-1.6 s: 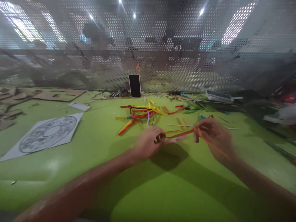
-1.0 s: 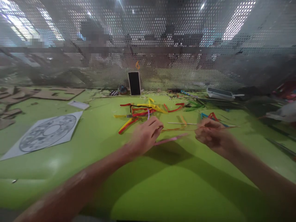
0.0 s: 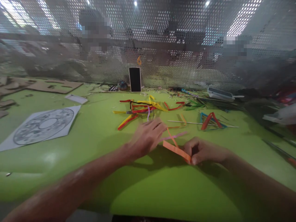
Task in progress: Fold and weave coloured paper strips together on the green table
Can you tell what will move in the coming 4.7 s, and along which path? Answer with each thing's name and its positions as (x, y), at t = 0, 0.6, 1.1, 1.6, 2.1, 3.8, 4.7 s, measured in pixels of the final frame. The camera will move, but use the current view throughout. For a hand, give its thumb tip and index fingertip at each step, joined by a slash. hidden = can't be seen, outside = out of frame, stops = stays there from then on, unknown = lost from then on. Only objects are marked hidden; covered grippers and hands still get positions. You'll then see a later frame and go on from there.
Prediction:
wide orange paper strip: (189, 159) (183, 139) (186, 129) (186, 125) (184, 127) (183, 141) (223, 144)
left hand: (164, 129)/(165, 131) (162, 124)/(162, 125) (161, 124)/(161, 125) (161, 124)/(160, 126) (160, 124)/(160, 125) (168, 141)/(166, 143) (176, 151)/(173, 152)
right hand: (191, 164)/(192, 163) (185, 139)/(189, 146) (190, 129)/(191, 132) (190, 124)/(191, 128) (188, 127)/(185, 123) (181, 143)/(169, 139) (179, 148)/(174, 144)

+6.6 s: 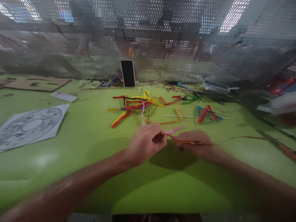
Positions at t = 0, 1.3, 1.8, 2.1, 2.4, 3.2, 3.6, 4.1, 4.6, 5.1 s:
wide orange paper strip: (197, 143) (201, 136) (185, 117) (202, 120) (196, 139) (176, 133) (172, 133) (171, 139) (172, 133) (168, 137)
left hand: (165, 136)/(164, 140) (172, 138)/(171, 132) (153, 115)/(153, 115) (157, 122)/(161, 111) (170, 142)/(179, 133) (167, 137)/(167, 136) (166, 135)/(167, 133) (164, 136)/(165, 137) stops
right hand: (179, 144)/(171, 146) (181, 136)/(174, 132) (193, 122)/(185, 116) (193, 122)/(183, 121) (188, 141)/(183, 141) (180, 140)/(175, 134) (179, 138)/(171, 133) (176, 148)/(169, 142) (179, 138)/(171, 133) (176, 143)/(169, 138)

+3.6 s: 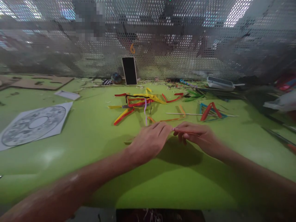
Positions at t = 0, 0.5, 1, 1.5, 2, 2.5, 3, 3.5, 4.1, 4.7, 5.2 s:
wide orange paper strip: (175, 131) (174, 137) (175, 130) (171, 134) (174, 131) (172, 141) (175, 132) (182, 133) (188, 104) (201, 104) (196, 107)
pink paper strip: (173, 129) (173, 129) (173, 129) (173, 129) (173, 129) (173, 129) (173, 129) (173, 129) (167, 131) (159, 134) (153, 133)
purple paper strip: (145, 112) (145, 112) (145, 112) (145, 112) (145, 112) (145, 112) (145, 112) (145, 112) (145, 112) (127, 134) (113, 151)
left hand: (169, 133)/(170, 131) (166, 134)/(168, 134) (168, 133)/(168, 134) (165, 133)/(166, 135) (166, 132)/(167, 132) (166, 136)/(166, 139) (169, 135)/(169, 134) (170, 133)/(173, 131) (162, 133)/(161, 134) (151, 142)/(154, 139) (146, 140)/(149, 134)
right hand: (182, 135)/(174, 130) (179, 145)/(172, 139) (182, 135)/(174, 131) (179, 141)/(172, 135) (181, 136)/(172, 131) (181, 149)/(170, 141) (184, 136)/(175, 132) (192, 137)/(187, 133) (223, 95)/(214, 102) (239, 90)/(232, 96) (233, 95)/(229, 99)

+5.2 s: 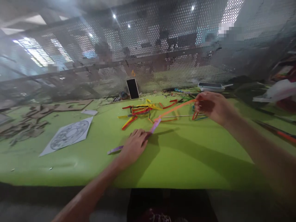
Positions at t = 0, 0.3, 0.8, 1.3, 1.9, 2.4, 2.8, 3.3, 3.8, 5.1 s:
wide orange paper strip: (177, 107) (183, 105) (177, 108) (158, 136) (154, 136) (157, 134) (157, 134) (158, 129) (156, 132) (155, 133)
pink paper strip: (151, 133) (156, 139) (173, 148) (162, 153) (154, 150) (155, 148) stops
purple paper strip: (121, 148) (142, 144) (156, 150) stops
thin yellow-orange paper strip: (166, 119) (166, 119) (166, 119) (166, 119) (166, 119) (166, 119) (166, 119) (166, 119) (166, 119) (168, 109)
left hand: (146, 139)/(149, 135) (152, 153)/(156, 142) (153, 146)/(156, 147) (145, 157)/(150, 158) (151, 155)/(155, 154) (140, 151)/(143, 150) (145, 141)/(144, 139) (144, 137)/(147, 139) (143, 141)/(150, 140) (146, 121)/(148, 118)
right hand: (200, 95)/(199, 98) (204, 93)/(202, 95) (207, 94)/(205, 96) (181, 126)/(180, 126) (172, 129)/(168, 127) (174, 146)/(167, 146) (182, 128)/(176, 128) (182, 127)/(178, 126) (182, 127)/(177, 126) (184, 108)/(183, 109)

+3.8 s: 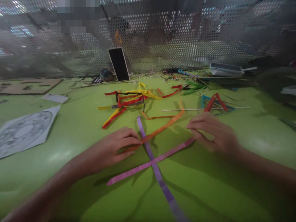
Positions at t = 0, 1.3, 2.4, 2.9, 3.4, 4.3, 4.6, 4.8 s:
thin yellow-orange paper strip: (163, 117) (174, 102) (165, 126) (168, 137) (164, 174) (165, 167) (163, 159) (162, 159)
left hand: (135, 149)/(144, 146) (138, 120)/(142, 116) (142, 137)/(142, 136) (143, 145)/(153, 147) (157, 171)/(162, 167) (157, 171)/(151, 181) (156, 164)/(160, 163) (154, 163)/(156, 167)
right hand: (193, 131)/(187, 131) (201, 103)/(198, 103) (191, 124)/(188, 123) (187, 130)/(179, 121) (179, 190)/(166, 176) (174, 176)/(164, 164) (175, 173)/(166, 163) (173, 173)/(163, 163)

